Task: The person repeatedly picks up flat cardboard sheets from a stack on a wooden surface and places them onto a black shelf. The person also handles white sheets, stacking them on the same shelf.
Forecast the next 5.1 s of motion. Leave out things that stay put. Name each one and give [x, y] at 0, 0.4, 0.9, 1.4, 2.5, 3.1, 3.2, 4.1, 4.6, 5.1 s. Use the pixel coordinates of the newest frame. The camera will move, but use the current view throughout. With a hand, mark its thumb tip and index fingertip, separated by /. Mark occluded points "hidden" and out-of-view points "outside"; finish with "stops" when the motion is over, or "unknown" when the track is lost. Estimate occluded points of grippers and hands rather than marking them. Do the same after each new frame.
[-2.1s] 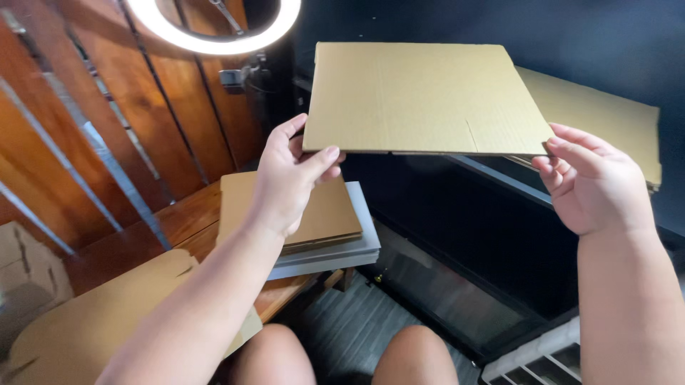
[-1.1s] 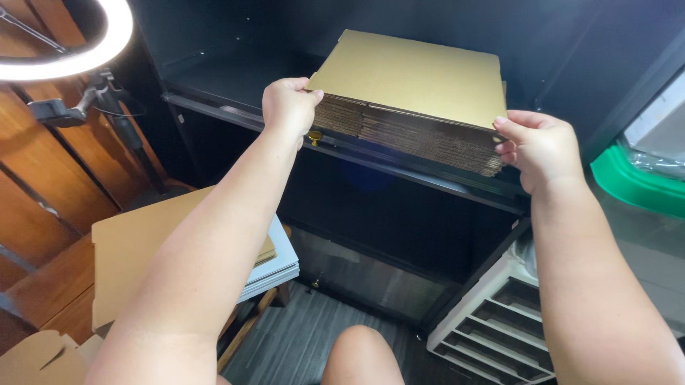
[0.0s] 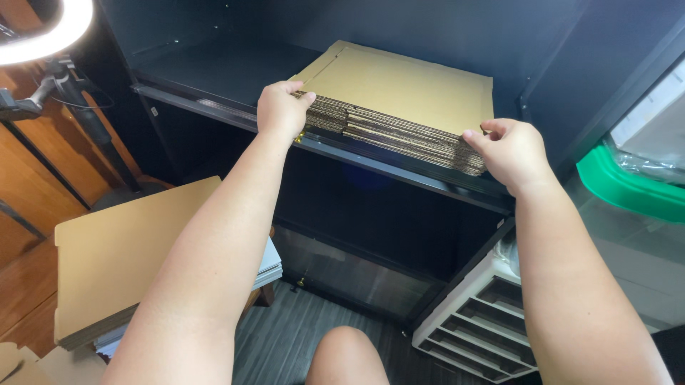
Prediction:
left hand: [309, 92]/[297, 85] [309, 97]/[299, 88] [305, 100]/[298, 91] [305, 100]/[298, 91] [146, 286]/[132, 275] [145, 289]/[132, 278] [145, 289]/[132, 278] [144, 290]/[131, 278] [144, 290]/[132, 279] [150, 293]/[132, 278]
right hand: [470, 132]/[487, 125] [464, 141]/[473, 129] [468, 142]/[473, 134] [467, 144]/[471, 139] [271, 226]/[270, 212] [225, 267]/[237, 235] [226, 269]/[236, 236] [228, 269]/[240, 239] stops

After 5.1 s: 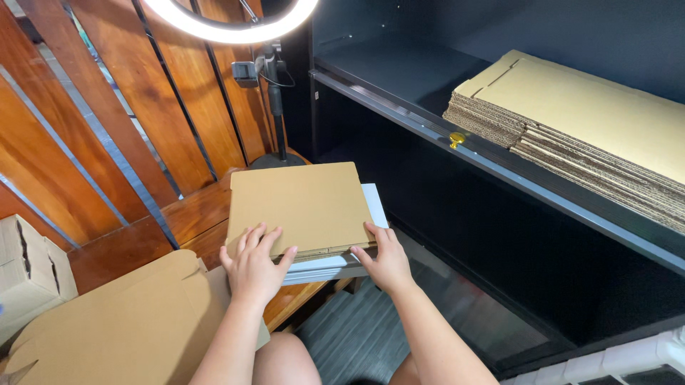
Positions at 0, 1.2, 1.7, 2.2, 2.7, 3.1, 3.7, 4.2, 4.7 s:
left hand: [292, 248]/[280, 231] [277, 244]/[259, 230] [253, 240]/[231, 228] [237, 251]/[217, 242] [238, 252]/[220, 238] [258, 250]/[223, 233] [260, 251]/[224, 231] [259, 252]/[224, 231] [256, 244]/[215, 229]
right hand: [353, 248]/[366, 225] [363, 238]/[371, 223] [367, 233]/[378, 222] stops

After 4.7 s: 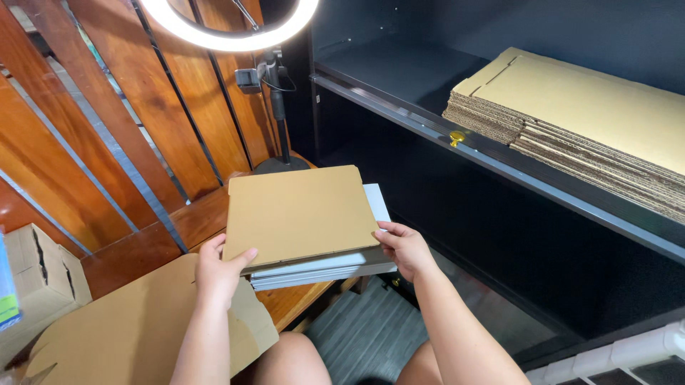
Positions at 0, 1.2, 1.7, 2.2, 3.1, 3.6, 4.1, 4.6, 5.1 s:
flat brown cardboard sheet: [300, 215] [380, 128] [494, 79] [564, 74] [579, 99] stops
left hand: [262, 249]/[221, 235] [304, 198]/[272, 152] [415, 118]/[406, 87] [478, 92]/[462, 65] [494, 99]/[495, 83] [494, 101]/[498, 93] [486, 103]/[492, 93] [464, 130]/[491, 95] [458, 136]/[492, 95]
right hand: [371, 232]/[376, 224] [532, 160]/[525, 144] [666, 141]/[667, 128] outside outside outside outside outside [673, 180]/outside

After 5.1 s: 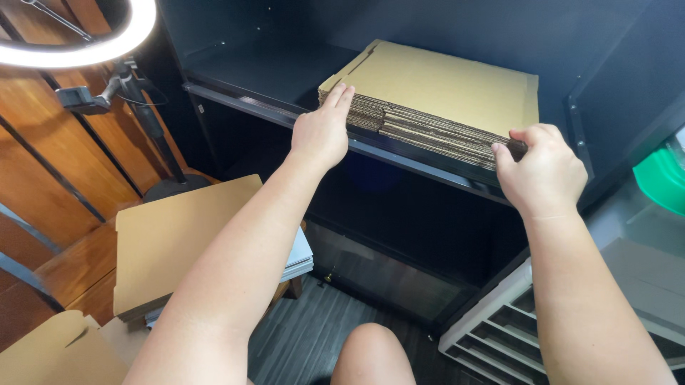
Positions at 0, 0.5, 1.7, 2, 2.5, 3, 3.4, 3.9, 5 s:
left hand: [327, 130]/[350, 87] [314, 187]/[305, 141] [139, 307]/[117, 301] [139, 302]/[114, 296] [138, 301]/[116, 295] [139, 300]/[115, 294] [137, 301]/[114, 294] [140, 300]/[117, 293] [139, 291]/[112, 288]
right hand: [498, 145]/[511, 140] [463, 144]/[471, 136] [262, 250]/[282, 227] [262, 250]/[280, 229] [263, 249]/[280, 229] [262, 250]/[281, 229] [264, 248]/[282, 229] [265, 249]/[282, 229] [271, 239]/[284, 227]

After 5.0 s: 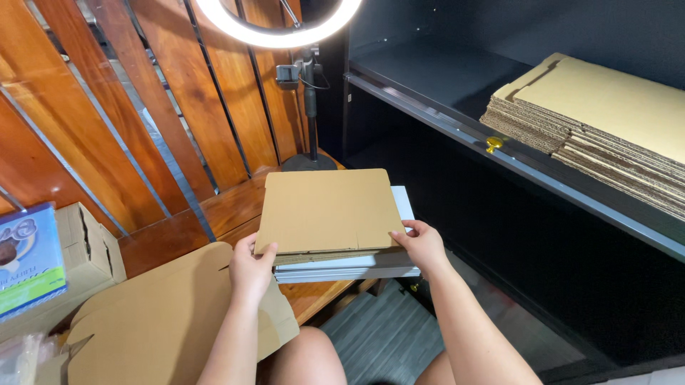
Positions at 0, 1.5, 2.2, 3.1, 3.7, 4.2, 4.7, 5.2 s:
flat brown cardboard sheet: [329, 209] [339, 182] [500, 102] [662, 90] [650, 104] [648, 106] [645, 108] [640, 109]
left hand: [279, 245]/[258, 236] [268, 232]/[245, 210] [403, 151]/[389, 115] [537, 89]/[537, 75] [533, 98]/[536, 88] [530, 101]/[536, 93] [527, 99]/[536, 94] [518, 101]/[524, 97]
right hand: [392, 234]/[403, 226] [434, 197]/[433, 185] [661, 148]/[663, 136] outside outside outside outside outside

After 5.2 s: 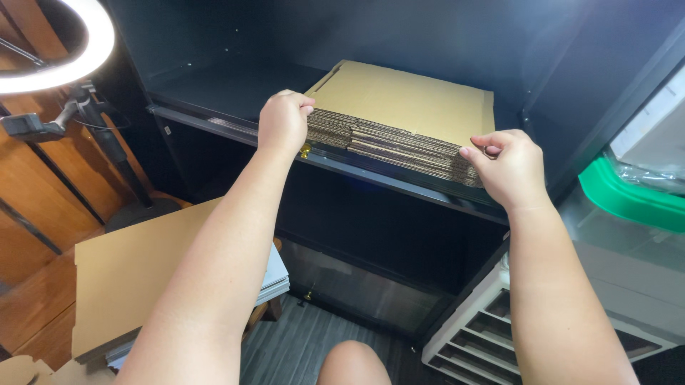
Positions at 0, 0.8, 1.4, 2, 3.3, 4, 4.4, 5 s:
left hand: [309, 109]/[313, 105] [301, 120]/[311, 109] [299, 131]/[310, 106] [189, 276]/[167, 255] [141, 331]/[90, 320] stops
right hand: [465, 151]/[474, 137] [468, 150]/[473, 143] [466, 157]/[475, 144] [360, 172]/[362, 164] [232, 292]/[243, 252] [233, 291]/[245, 251] [234, 291]/[245, 252] [234, 283]/[244, 253]

